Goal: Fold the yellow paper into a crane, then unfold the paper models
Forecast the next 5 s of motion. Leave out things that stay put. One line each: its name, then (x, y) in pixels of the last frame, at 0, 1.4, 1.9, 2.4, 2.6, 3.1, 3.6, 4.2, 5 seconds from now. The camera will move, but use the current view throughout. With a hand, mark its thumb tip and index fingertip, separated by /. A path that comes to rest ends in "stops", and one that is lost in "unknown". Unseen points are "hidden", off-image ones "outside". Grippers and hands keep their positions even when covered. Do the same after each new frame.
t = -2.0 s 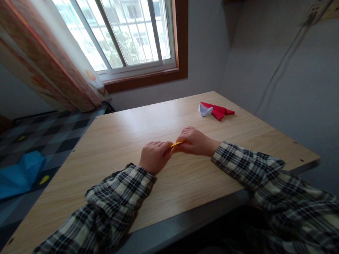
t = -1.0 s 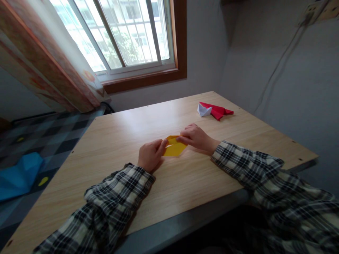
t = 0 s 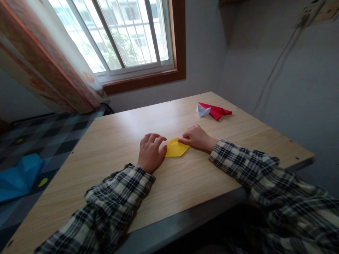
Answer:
left hand: (165, 145)/(166, 141) (175, 155)/(182, 152) (175, 154)/(181, 152) (176, 154)/(176, 153) (175, 153)/(174, 154) (174, 150)/(172, 153) (171, 149)/(174, 148) (171, 150)/(176, 151) (169, 149)/(174, 148)
right hand: (178, 140)/(187, 143) (184, 131)/(190, 135) (180, 140)/(180, 143) (180, 143)/(179, 146) (180, 143)/(180, 146) (177, 149)/(182, 147) (181, 145)/(181, 147) (182, 145)/(181, 146) (185, 146)/(180, 147)

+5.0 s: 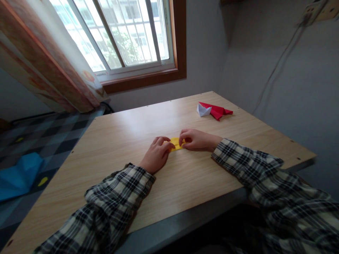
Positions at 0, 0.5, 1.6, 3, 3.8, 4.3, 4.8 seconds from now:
left hand: (169, 149)/(174, 148) (168, 149)/(172, 140) (169, 148)/(175, 141) (171, 148)/(170, 150) (172, 149)/(171, 150) (174, 150)/(175, 148) (172, 151)/(175, 148)
right hand: (185, 146)/(181, 147) (187, 145)/(181, 148) (187, 145)/(175, 142) (185, 138)/(183, 142) (177, 142)/(178, 142) stops

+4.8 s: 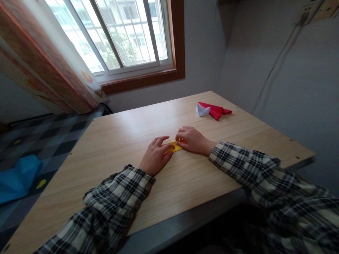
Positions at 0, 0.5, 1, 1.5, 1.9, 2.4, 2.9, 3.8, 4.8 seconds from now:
yellow folded paper: (175, 147) (175, 148) (174, 147) (173, 146) (173, 147) (174, 150) (171, 130) (170, 143) (166, 142)
left hand: (172, 152)/(174, 149) (173, 152)/(174, 150) (172, 151)/(173, 150) (172, 150)/(169, 151) (171, 148)/(172, 144) (173, 150)/(173, 148) (164, 140)/(149, 123) (170, 145)/(173, 143) (172, 149)/(174, 151)
right hand: (177, 142)/(178, 142) (177, 144)/(174, 145) (178, 146)/(175, 148) (177, 149)/(176, 148) (176, 146)/(178, 148) (175, 147)/(178, 149) (174, 133)/(176, 137) (169, 142)/(172, 138) (171, 146)/(172, 143)

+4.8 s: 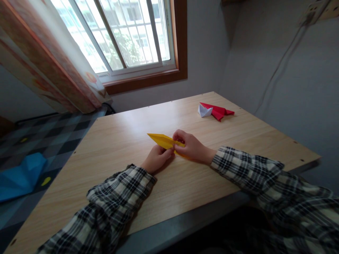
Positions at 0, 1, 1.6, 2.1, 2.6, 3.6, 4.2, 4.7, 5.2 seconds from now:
yellow folded paper: (168, 143) (164, 138) (168, 138) (169, 139) (165, 137) (155, 133) (169, 141) stops
left hand: (174, 149)/(176, 151) (171, 143)/(174, 143) (168, 140)/(170, 137) (168, 140)/(169, 138) (167, 140)/(166, 136) (159, 136)/(158, 133) (175, 150)/(172, 137) (177, 153)/(176, 139) (174, 147)/(175, 138)
right hand: (173, 146)/(175, 143) (172, 149)/(168, 143) (173, 140)/(169, 141) (172, 144)/(174, 137) (171, 146)/(172, 141) (171, 147)/(175, 148) (174, 138)/(173, 134) (172, 142)/(171, 135) (172, 142)/(170, 139)

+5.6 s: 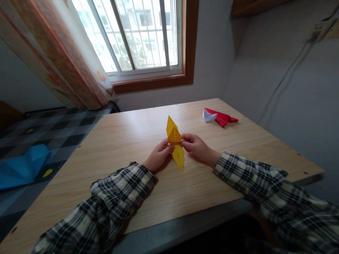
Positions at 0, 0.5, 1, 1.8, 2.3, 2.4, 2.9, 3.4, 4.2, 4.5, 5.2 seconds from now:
yellow folded paper: (175, 143) (175, 144) (175, 144) (176, 143) (176, 144) (176, 144) (175, 145) (173, 141) (172, 137) (172, 135) (171, 133)
left hand: (176, 147)/(178, 141) (175, 147)/(179, 142) (172, 143)/(179, 143) (176, 144)/(178, 142) (176, 145)/(179, 142) (176, 145)/(179, 141) (176, 145)/(178, 142) (177, 144)/(175, 141) (178, 148)/(175, 141) (181, 152)/(177, 142) (181, 153)/(176, 142)
right hand: (177, 144)/(176, 143) (180, 144)/(176, 144) (182, 145)/(175, 148) (179, 136)/(180, 144) (177, 141)/(178, 147) (177, 142)/(178, 148) (176, 144)/(180, 150) (176, 143)/(184, 149) (176, 143)/(181, 149) (176, 143)/(181, 149) (175, 146)/(178, 151)

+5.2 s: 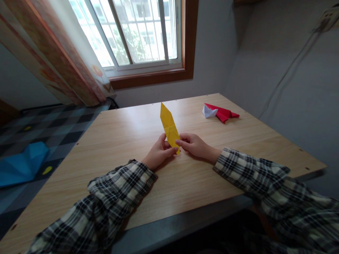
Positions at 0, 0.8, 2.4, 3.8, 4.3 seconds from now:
yellow folded paper: (170, 129) (173, 132) (180, 145) (171, 132) (173, 131)
right hand: (174, 142)/(178, 147) (175, 140)/(179, 146) (180, 140)/(179, 137) (177, 139)/(176, 140) (177, 138)/(182, 137)

